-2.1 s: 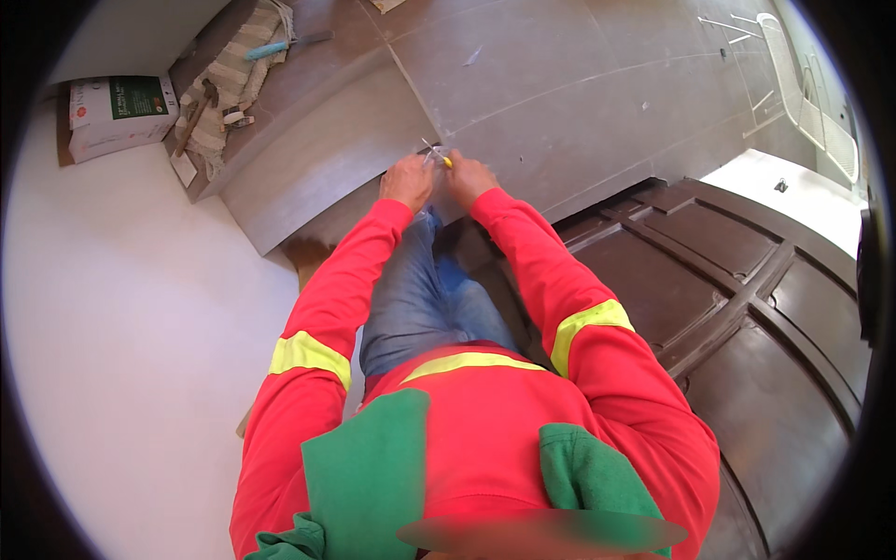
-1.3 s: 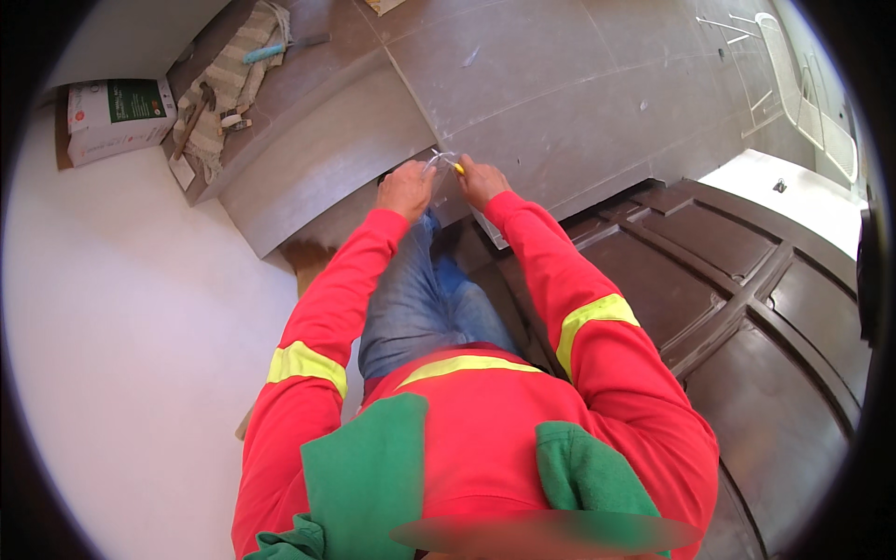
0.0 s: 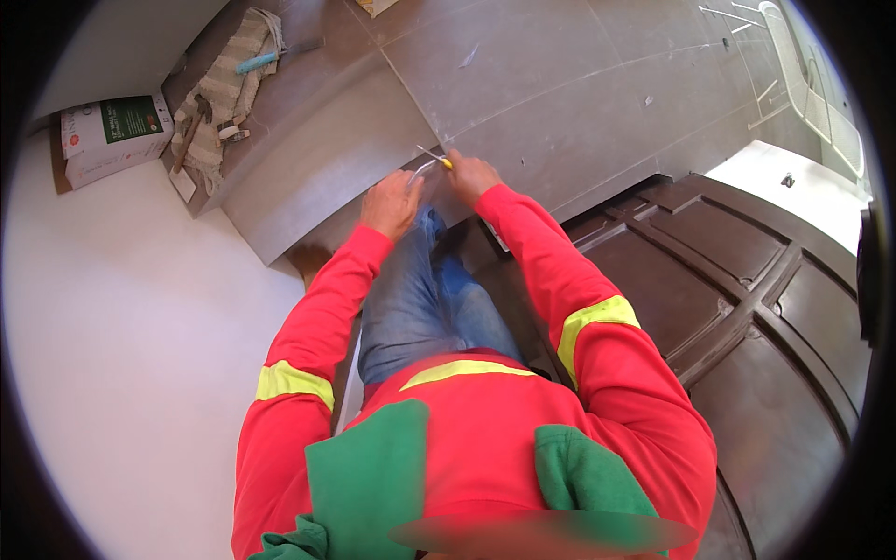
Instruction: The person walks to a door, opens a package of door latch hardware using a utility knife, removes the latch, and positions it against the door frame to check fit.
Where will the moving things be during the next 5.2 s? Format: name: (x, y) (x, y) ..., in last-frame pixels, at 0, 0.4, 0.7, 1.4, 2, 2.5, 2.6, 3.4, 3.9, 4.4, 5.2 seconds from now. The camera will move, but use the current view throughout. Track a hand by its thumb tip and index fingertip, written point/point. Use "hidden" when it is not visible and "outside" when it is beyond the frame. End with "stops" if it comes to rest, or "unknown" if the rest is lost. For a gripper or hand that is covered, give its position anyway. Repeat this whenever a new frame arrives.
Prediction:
yellow utility knife: (447, 162) (523, 172) (518, 138) (523, 146) stops
clear plastic blister pack: (421, 171) (404, 179) (449, 150) (471, 140) (469, 142) (472, 149) (477, 150) (486, 166) (482, 161) (482, 160) (475, 168)
yellow and black backing card: hidden (404, 181) (449, 150) (474, 139) (470, 141) (473, 148) (478, 149) (487, 167) (485, 162) (484, 161) (476, 174)
left hand: (423, 179)/(414, 180) (391, 159)/(387, 165) (456, 155)/(444, 143) (486, 162)/(468, 135) (470, 156)/(466, 144) (478, 165)/(471, 157) (484, 168)/(476, 156) (490, 174)/(488, 173) (484, 158)/(471, 145) (494, 152)/(486, 133) (464, 146)/(463, 143)
right hand: (448, 168)/(455, 162) (516, 180)/(525, 176) (513, 146)/(524, 133) (479, 140)/(477, 131) (475, 149)/(473, 140) (484, 157)/(490, 144) (489, 156)/(493, 147) (502, 173)/(504, 169) (501, 164)/(501, 160) (492, 159)/(494, 151) (479, 166)/(480, 161)

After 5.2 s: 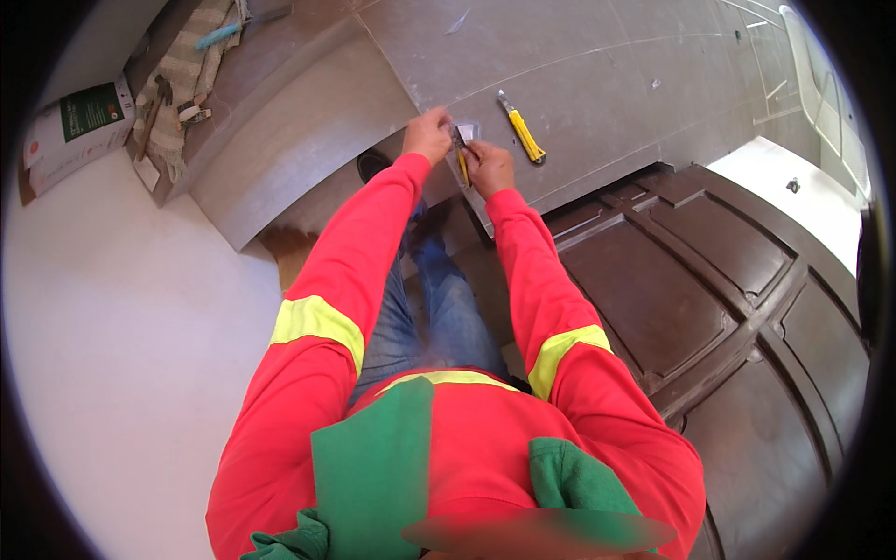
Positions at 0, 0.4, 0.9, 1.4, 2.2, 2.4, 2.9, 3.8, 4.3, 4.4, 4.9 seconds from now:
clear plastic blister pack: (461, 153) (461, 143) (425, 149) (385, 136) (411, 125) (416, 123) (414, 140) (424, 162) stops
yellow and black backing card: (462, 160) (465, 144) (436, 150) (506, 126) (467, 69) stops
metal barrel bolt latch: hidden (454, 153) (410, 162) (375, 149) (405, 138) (409, 135) (407, 154) (415, 174) stops
metal barrel bolt latch: hidden (455, 129) (411, 133) (375, 123) (400, 115) (404, 111) (402, 131) (411, 152) stops
left hand: (448, 124)/(447, 121) (444, 114)/(430, 101) (383, 107)/(392, 115) (340, 106)/(357, 113) (364, 102)/(380, 107) (366, 102)/(383, 108) (369, 125)/(386, 131) (383, 140)/(408, 147) (375, 140)/(396, 143) stops
right hand: (465, 150)/(467, 143) (484, 135)/(487, 134) (468, 147)/(468, 147) (542, 125)/(533, 121) (458, 133)/(452, 132) (468, 132)/(467, 127) (454, 145)/(454, 136) (457, 157)/(446, 150) (455, 170)/(448, 163) (454, 174)/(445, 160) (439, 189)/(435, 159)

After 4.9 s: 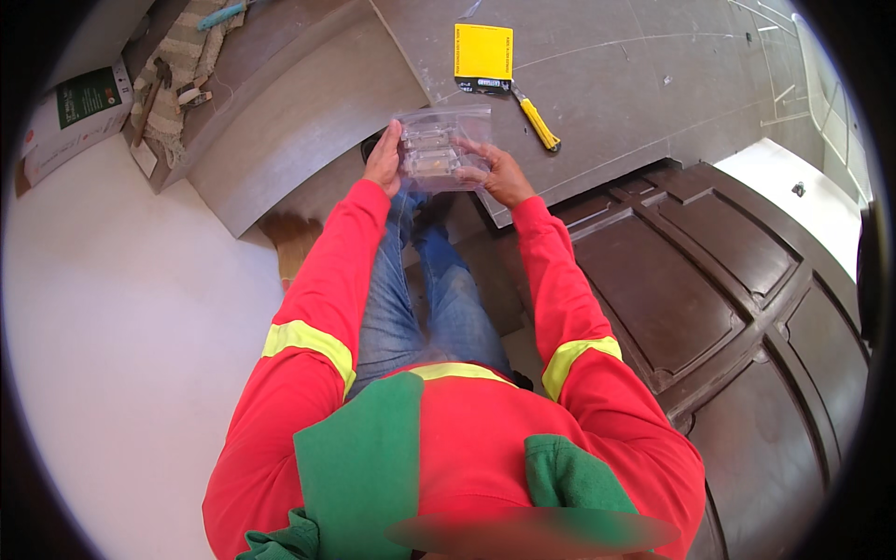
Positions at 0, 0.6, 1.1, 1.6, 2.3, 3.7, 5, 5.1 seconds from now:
clear plastic blister pack: (442, 148) (446, 137) (426, 126) (427, 126) (435, 122) (436, 136) (463, 138) (461, 135)
metal barrel bolt latch: (431, 164) (434, 149) (414, 138) (418, 136) (426, 135) (434, 148) (453, 154) (453, 152)
metal barrel bolt latch: (427, 137) (432, 118) (411, 112) (413, 112) (420, 111) (426, 122) (458, 124) (457, 121)
small packet of screws: hidden (464, 147) (477, 122) (509, 123) hidden (512, 122) stops
left hand: (391, 121)/(411, 123) (418, 125)/(419, 112) (402, 117)/(402, 110) (404, 117)/(402, 111) (408, 114)/(407, 105) (420, 130)/(410, 125) (438, 110)/(442, 102) (436, 108)/(440, 101)
right hand: (457, 176)/(454, 144) (463, 153)/(463, 138) (487, 122)/(482, 115) (510, 122)/(515, 115) (488, 135)/(488, 127) (494, 141)/(487, 135) (474, 152)/(470, 149) (473, 152)/(470, 149)

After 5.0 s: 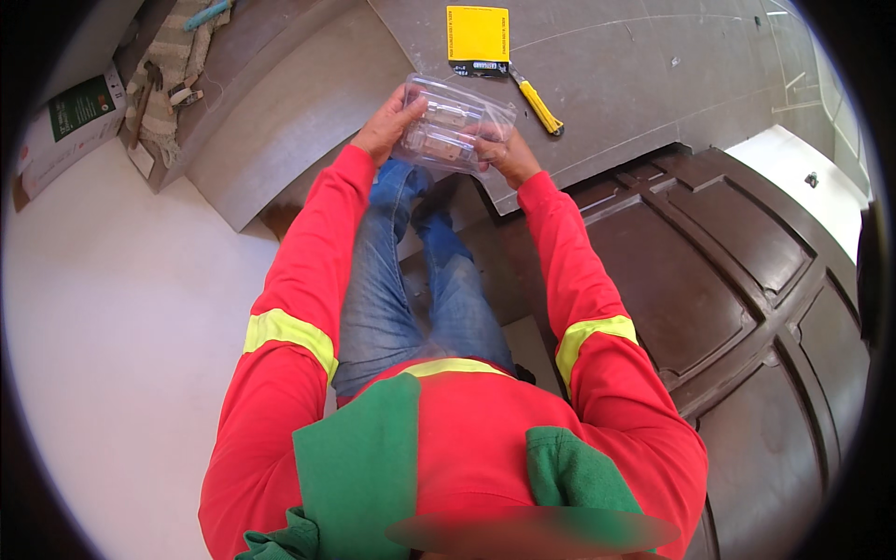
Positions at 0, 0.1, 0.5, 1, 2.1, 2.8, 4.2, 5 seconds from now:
clear plastic blister pack: (452, 126) (450, 123) (449, 126) (442, 121) (417, 105) (439, 113) (442, 126) (439, 129)
metal barrel bolt latch: (440, 144) (439, 143) (436, 143) (442, 141) (521, 137) (533, 140) stops
metal barrel bolt latch: (447, 112) (445, 109) (443, 110) (436, 105) (408, 91) (434, 97) (440, 113) (437, 116)
left hand: (423, 98)/(429, 89) (421, 96)/(428, 88) (419, 96)/(424, 92) (411, 95)/(415, 91) (384, 91)/(384, 91) (408, 95)/(407, 95) (423, 111)/(417, 114) (416, 111)/(407, 114)
right hand: (463, 142)/(460, 138) (463, 141)/(460, 138) (461, 142)/(460, 137) (467, 133)/(465, 125) (537, 140)/(537, 133) (495, 120)/(501, 112) (489, 131)/(496, 133) (480, 133)/(486, 135)

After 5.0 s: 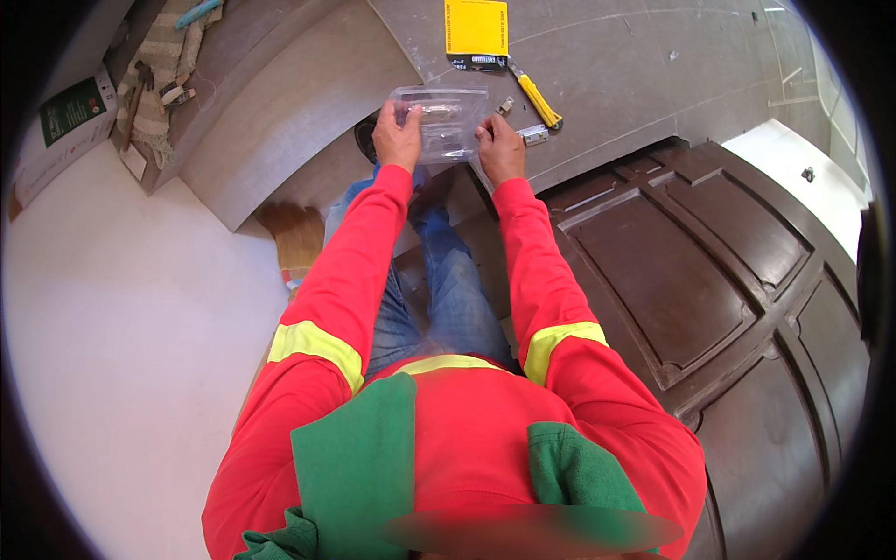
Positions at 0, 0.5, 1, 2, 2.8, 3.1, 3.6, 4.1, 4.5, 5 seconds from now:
clear plastic blister pack: (440, 125) (431, 128) (436, 140) (436, 125) (437, 119) (440, 124) (423, 114) (396, 23) (422, 13) (437, 29)
metal barrel bolt latch: (437, 112) (423, 120) (428, 131) (431, 120) (435, 121) (438, 136) (448, 137) (494, 85) (512, 85) (512, 85)
left hand: (416, 107)/(406, 111) (394, 110)/(400, 111) (400, 113)/(412, 109) (389, 91)/(404, 95) (394, 78)/(408, 83) (398, 81)/(410, 86) (379, 75)/(391, 82) (362, 1)/(370, 5) outside (325, 198)/(324, 199)
right hand: (482, 129)/(487, 130) (480, 122)/(474, 120) (452, 147)/(445, 115) (453, 126)/(450, 113) (444, 132)/(450, 118) (438, 144)/(448, 125) (460, 127)/(460, 120) (495, 88)/(499, 83) (547, 104)/(554, 102) (513, 140)/(530, 146)

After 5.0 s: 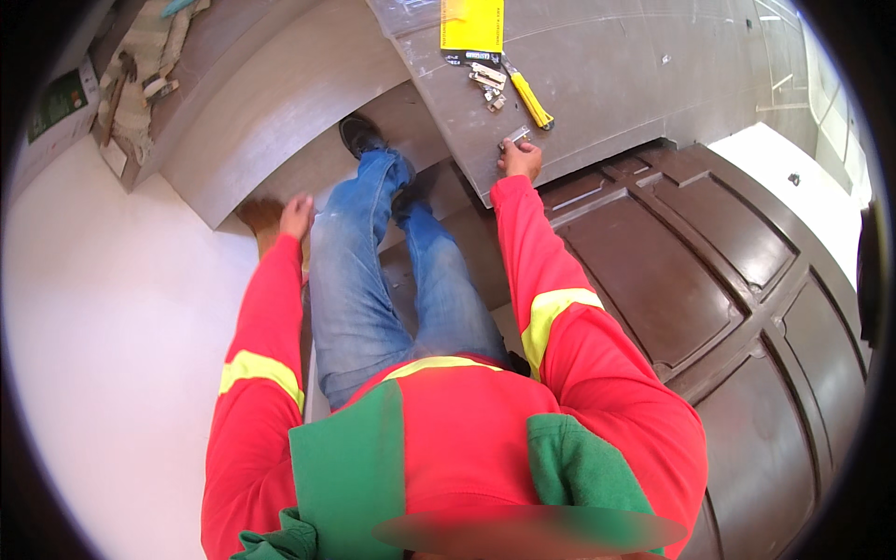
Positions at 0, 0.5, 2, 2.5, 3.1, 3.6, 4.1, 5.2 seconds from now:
metal barrel bolt latch: (514, 140) (465, 193) (271, 526) (278, 540) (288, 544) (296, 547) (299, 550) (304, 549)
left hand: (311, 197)/(309, 197) (343, 373)/(344, 366) (292, 558)/(279, 554) outside outside outside outside outside
right hand: (506, 140)/(523, 146) (463, 216)/(463, 205) (287, 559)/outside outside outside outside outside outside

